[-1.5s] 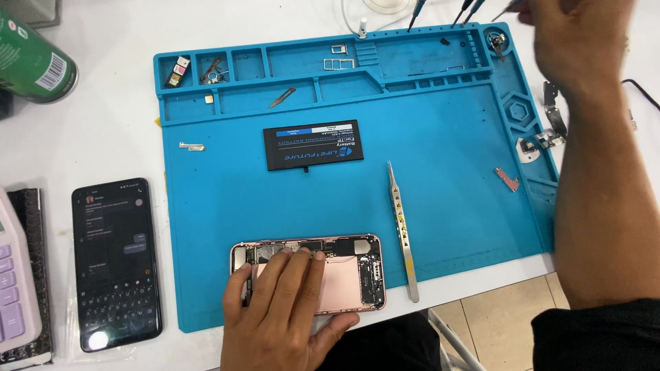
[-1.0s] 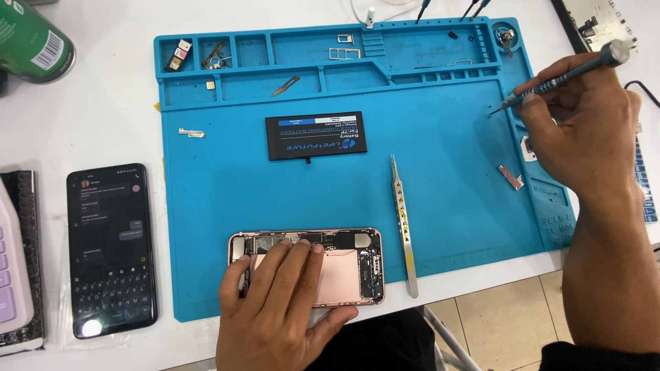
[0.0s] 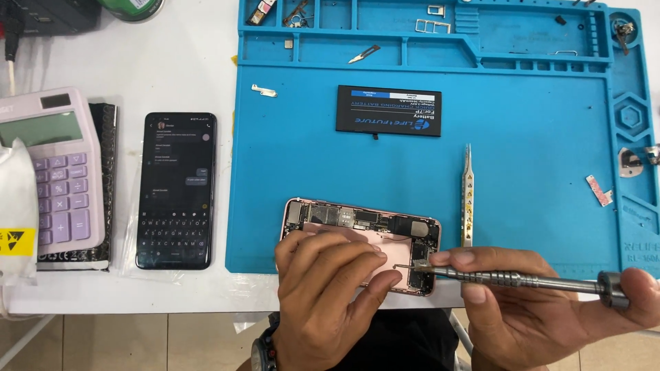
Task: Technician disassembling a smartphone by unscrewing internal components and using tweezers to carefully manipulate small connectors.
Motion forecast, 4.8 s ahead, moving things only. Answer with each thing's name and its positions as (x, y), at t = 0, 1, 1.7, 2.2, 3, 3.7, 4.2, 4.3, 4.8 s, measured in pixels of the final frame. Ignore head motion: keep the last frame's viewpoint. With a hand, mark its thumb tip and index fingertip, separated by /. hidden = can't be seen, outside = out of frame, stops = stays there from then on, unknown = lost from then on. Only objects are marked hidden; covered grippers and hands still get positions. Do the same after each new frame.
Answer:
silver precision screwdriver: (521, 280) (512, 294) (506, 303) (506, 297) (479, 246) (470, 241) (462, 246) (450, 240) (426, 237)
left hand: (400, 268)/(384, 262) (387, 261)/(381, 266) (387, 263)/(378, 266) (389, 264)/(376, 268) (411, 271)/(379, 239) (413, 284)/(385, 281) (408, 281)/(382, 278) (407, 279)/(381, 277) (402, 280)/(375, 277)
right hand: (474, 271)/(602, 268) (461, 287)/(457, 272) (458, 302)/(450, 273) (455, 287)/(448, 280) (438, 245)/(437, 231) (441, 237)/(435, 228) (435, 245)/(438, 233) (420, 249)/(467, 228) (410, 249)/(421, 227)

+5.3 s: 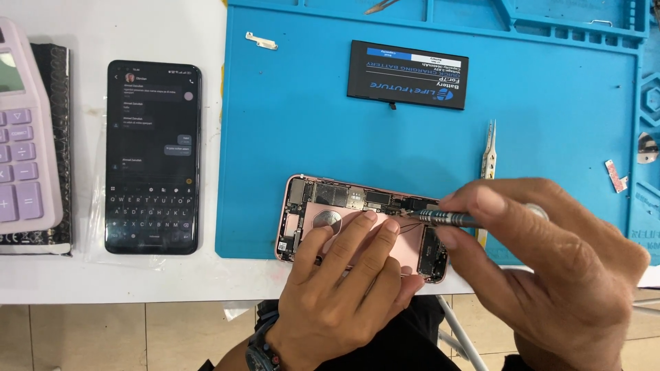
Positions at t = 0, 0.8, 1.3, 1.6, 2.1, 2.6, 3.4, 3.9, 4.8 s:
opened pink phone chassis: (364, 229) (373, 233) (374, 234) (375, 238) (371, 235) (371, 236) (370, 233) (371, 234) (365, 229)
silver precision screwdriver: (462, 220) outside outside (550, 250) (519, 257) (523, 263) (523, 268) (538, 266) (486, 217)
left hand: (424, 279)/(386, 270) (436, 279)/(398, 271) (429, 275)/(396, 270) (420, 273)/(401, 255) (409, 273)/(402, 270) (407, 272)/(396, 276) (409, 271)/(392, 274) (424, 287)/(388, 256) (435, 294)/(381, 272)
right hand: (438, 226)/(500, 195) outside outside (521, 246)/(617, 223) (495, 262)/(576, 236) (488, 268)/(579, 242) (485, 267)/(580, 252) (505, 263)/(612, 248) (438, 225)/(521, 180)

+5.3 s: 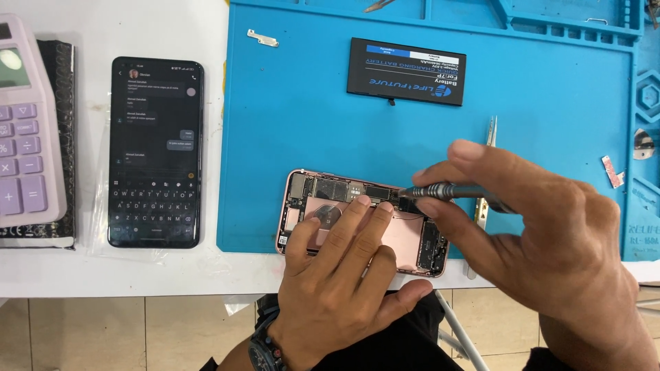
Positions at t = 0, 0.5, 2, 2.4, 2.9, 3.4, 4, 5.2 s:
silver precision screwdriver: (457, 192) (452, 180) (443, 193) (452, 189) (468, 188) (488, 187) (468, 192) (449, 189)
left hand: (435, 287)/(380, 266) (433, 288)/(379, 265) (433, 275)/(379, 254) (432, 275)/(374, 260) (421, 258)/(374, 251) (418, 257)/(376, 245) (418, 256)/(375, 246) (413, 254)/(374, 242)
right hand: (426, 208)/(466, 148) (421, 190)/(458, 129) (406, 213)/(452, 154) (415, 207)/(465, 142) (429, 198)/(488, 145) (436, 201)/(529, 139) (431, 207)/(488, 149) (412, 201)/(470, 147)

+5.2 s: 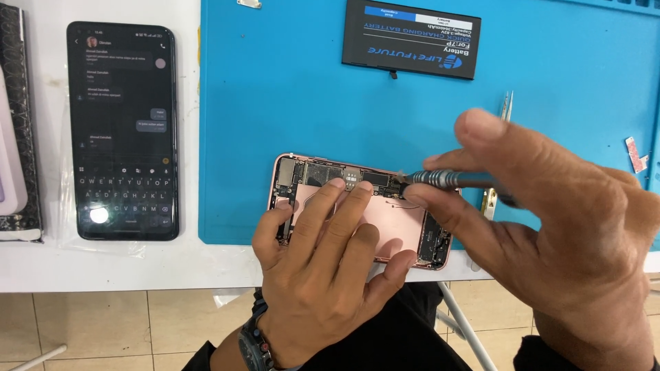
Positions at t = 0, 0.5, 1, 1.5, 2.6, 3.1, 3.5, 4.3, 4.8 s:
silver precision screwdriver: (454, 179) (455, 184) (529, 187) (535, 205) (469, 217) (464, 216) (473, 221) (484, 277) (480, 279)
left hand: (410, 253)/(368, 237) (410, 255)/(369, 239) (391, 238)/(372, 211) (374, 234)/(371, 232) (376, 254)/(365, 253) (369, 243)/(365, 245) (368, 239)/(363, 242) (360, 238)/(358, 234) (362, 242)/(356, 232)
right hand: (412, 192)/(481, 130) (418, 183)/(470, 125) (465, 193)/(588, 114) (471, 216)/(577, 137) (438, 222)/(487, 184) (431, 227)/(479, 185) (432, 235)/(489, 186) (474, 260)/(432, 244) (475, 269)/(428, 249)

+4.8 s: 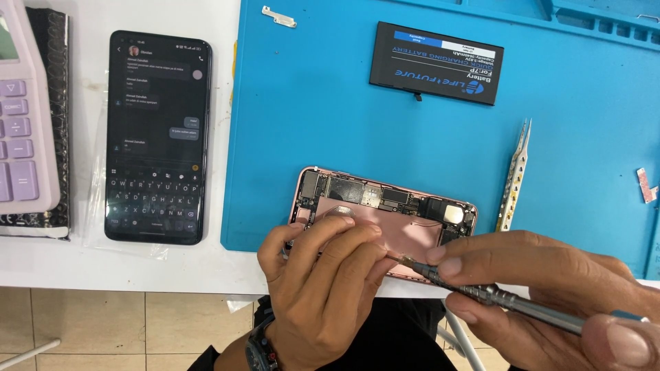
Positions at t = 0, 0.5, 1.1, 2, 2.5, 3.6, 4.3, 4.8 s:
opened pink phone chassis: (381, 226) (380, 227) (376, 225) (380, 227) (385, 228) (407, 246) (363, 206) (355, 199)
silver precision screwdriver: (505, 299) (526, 282) (469, 236) (435, 213) (441, 214) (643, 174) (582, 181) (582, 181)
metal tweezers: (510, 196) (510, 196) (510, 196) (510, 196) (510, 196) hidden (505, 215) (567, 289)
left hand: (389, 255)/(380, 245) (411, 264)/(381, 249) (430, 281)/(373, 268) (428, 282)/(370, 267) (435, 281)/(375, 263) (396, 296)/(408, 192) (325, 220)/(426, 203) (364, 298)/(367, 276)
right hand: (503, 289)/(452, 266) (487, 279)/(484, 251) (425, 238)/(504, 215) (409, 223)/(444, 160) (414, 226)/(451, 166) (514, 202)/outside (536, 231)/(504, 188) (545, 289)/(585, 279)

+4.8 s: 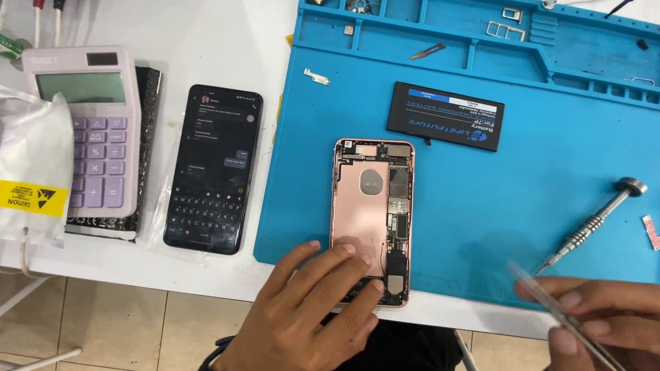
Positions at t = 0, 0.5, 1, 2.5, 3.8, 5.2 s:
opened pink phone chassis: (371, 223) (373, 216) (372, 216) (372, 214) (373, 214) (398, 228)
metal tweezers: (572, 325) (472, 297) (456, 291) (453, 297) (516, 298) (504, 272)
left hand: (374, 309)/(378, 289) (395, 311)/(394, 260) (398, 308)/(392, 257) (394, 310)/(388, 256) (394, 301)/(390, 249) (362, 273)/(369, 255)
right hand: (551, 324)/(588, 316) (433, 274)/(438, 280) (427, 268)/(430, 275) (422, 271)/(426, 281) (469, 299)/(446, 257) (422, 276)/(413, 253)

